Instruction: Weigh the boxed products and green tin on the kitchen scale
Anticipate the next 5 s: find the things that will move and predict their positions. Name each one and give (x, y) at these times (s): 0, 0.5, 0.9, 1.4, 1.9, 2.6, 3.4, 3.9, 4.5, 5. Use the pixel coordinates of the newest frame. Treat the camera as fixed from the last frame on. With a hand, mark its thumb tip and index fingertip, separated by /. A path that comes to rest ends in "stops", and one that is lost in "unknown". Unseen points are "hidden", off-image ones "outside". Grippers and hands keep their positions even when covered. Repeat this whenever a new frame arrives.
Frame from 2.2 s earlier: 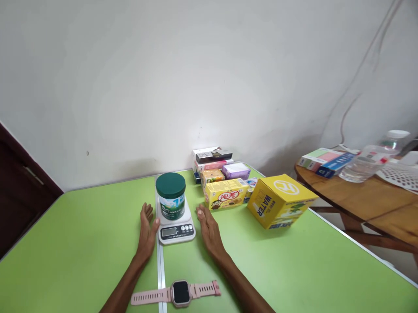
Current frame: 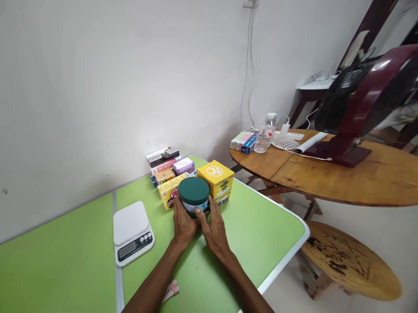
yellow cube box: (217, 182) (217, 182) (220, 182) (266, 202) (134, 203) (121, 210) (122, 212) (122, 212) (122, 205) (58, 219)
left hand: (202, 210)/(183, 193) (204, 216)/(183, 191) (227, 190)/(210, 169) (263, 219)/(246, 181) (122, 221)/(122, 185) (111, 219)/(111, 189) (99, 239)/(103, 230) (121, 241)/(100, 225) (118, 228)/(110, 203) (60, 233)/(55, 217)
right hand: (198, 209)/(206, 194) (221, 207)/(234, 198) (211, 198)/(230, 182) (241, 226)/(279, 208) (121, 235)/(149, 201) (113, 230)/(133, 205) (156, 215)/(155, 219) (151, 220)/(148, 215) (124, 221)/(125, 209) (54, 228)/(61, 219)

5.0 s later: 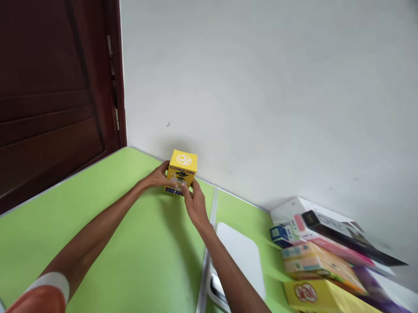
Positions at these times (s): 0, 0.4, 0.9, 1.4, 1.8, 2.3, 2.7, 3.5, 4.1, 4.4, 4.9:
green round tin: outside outside outside outside outside (318, 281) (261, 249) (260, 251) (260, 251) (258, 248) (209, 185)
yellow cube box: (182, 171) (173, 157) stops
left hand: (179, 186)/(178, 165) (173, 168)/(171, 156) (175, 168)/(161, 156) outside outside outside/(289, 259) (260, 276)/(245, 229) (211, 235)/(207, 223) (219, 249)/(208, 222) (245, 267)/(235, 233) (205, 206)/(198, 182)
right hand: (184, 182)/(184, 175) (172, 164)/(176, 161) (174, 195)/(192, 175) unknown

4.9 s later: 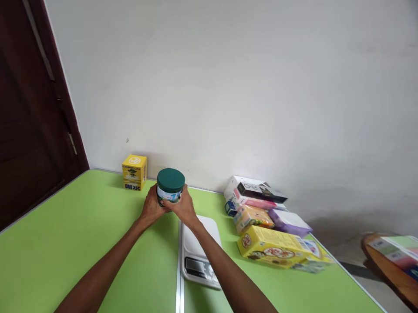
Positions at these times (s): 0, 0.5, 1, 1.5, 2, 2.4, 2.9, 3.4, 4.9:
green round tin: (170, 186) (160, 176) (155, 174) stops
long yellow snack box: (271, 247) (271, 247) (271, 247) (279, 248) (278, 239) (202, 218) (122, 185) stops
left hand: (172, 204)/(164, 186) (158, 192)/(150, 178) (166, 197)/(155, 179) (262, 256)/(252, 225) (265, 248)/(257, 227) (202, 231)/(199, 213) (171, 218)/(170, 216) (176, 224)/(172, 212) (119, 197)/(103, 190)
right hand: (164, 201)/(176, 185) (153, 185)/(164, 174) (166, 197)/(178, 178) (314, 273)/(310, 258) (323, 272)/(310, 253) (242, 248)/(234, 232) (246, 250)/(234, 244) (245, 250)/(236, 236) (122, 222)/(137, 197)

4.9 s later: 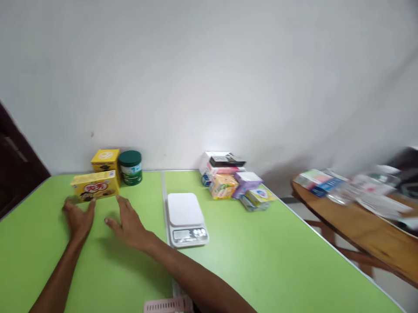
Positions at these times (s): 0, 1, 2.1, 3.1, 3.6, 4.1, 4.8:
white and yellow soap pack: (257, 199) (253, 193) (263, 245) (186, 203) (185, 207) stops
left hand: (97, 198)/(75, 195) (265, 208)/(253, 193) (262, 262)/(255, 241) (184, 216)/(178, 204) (167, 214)/(162, 201) (163, 214)/(159, 207) (186, 218)/(172, 199)
right hand: (105, 221)/(116, 193) (289, 194)/(274, 188) (291, 259)/(277, 231) (193, 215)/(191, 198) (221, 207)/(214, 202) (224, 209)/(215, 209) (192, 214)/(191, 200)

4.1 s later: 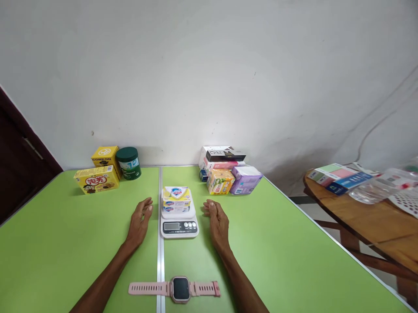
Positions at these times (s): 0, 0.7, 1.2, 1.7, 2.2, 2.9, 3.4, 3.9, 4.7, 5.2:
white and yellow soap pack: (176, 200) (173, 201) (131, 188) (131, 180) stops
orange tissue pack: (221, 182) (221, 182) (221, 182) (221, 182) (221, 182) (221, 182) (221, 178) (224, 189) (175, 196) (175, 197)
left hand: (152, 206)/(152, 200) (171, 209)/(161, 192) (130, 193)/(123, 184) (125, 186)/(118, 176) (113, 178)/(108, 169) (173, 188)/(166, 171) (223, 184)/(216, 172) (224, 197)/(220, 182) (171, 208)/(165, 187) (146, 204)/(147, 201)
right hand: (213, 203)/(206, 203) (175, 205)/(180, 193) (129, 190)/(135, 183) (134, 186)/(141, 176) (132, 188)/(141, 179) (201, 190)/(204, 177) (226, 187)/(230, 180) (230, 201)/(232, 191) (190, 207)/(187, 196) (206, 211)/(204, 204)

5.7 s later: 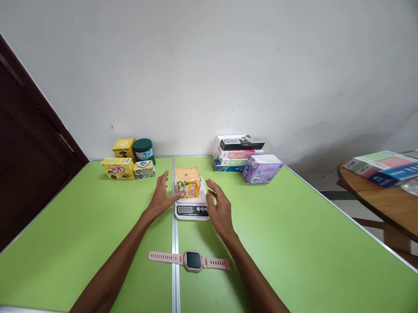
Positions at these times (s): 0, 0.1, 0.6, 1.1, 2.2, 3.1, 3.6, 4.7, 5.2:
orange tissue pack: (188, 183) (187, 183) (141, 183) (118, 182) stops
purple and white pack: (262, 169) (262, 169) (262, 169) (262, 169) (262, 169) (248, 182) (191, 183) (190, 185) (155, 179)
left hand: (181, 194)/(170, 173) (186, 194)/(181, 175) (141, 193)/(138, 175) (117, 187)/(115, 176) unknown
right hand: (209, 193)/(207, 181) (201, 192)/(199, 179) (151, 191)/(147, 177) (126, 190)/(124, 177) (289, 174)/(282, 168) (261, 192)/(247, 188) (205, 189)/(199, 183) (210, 193)/(209, 183) (159, 186)/(163, 177)

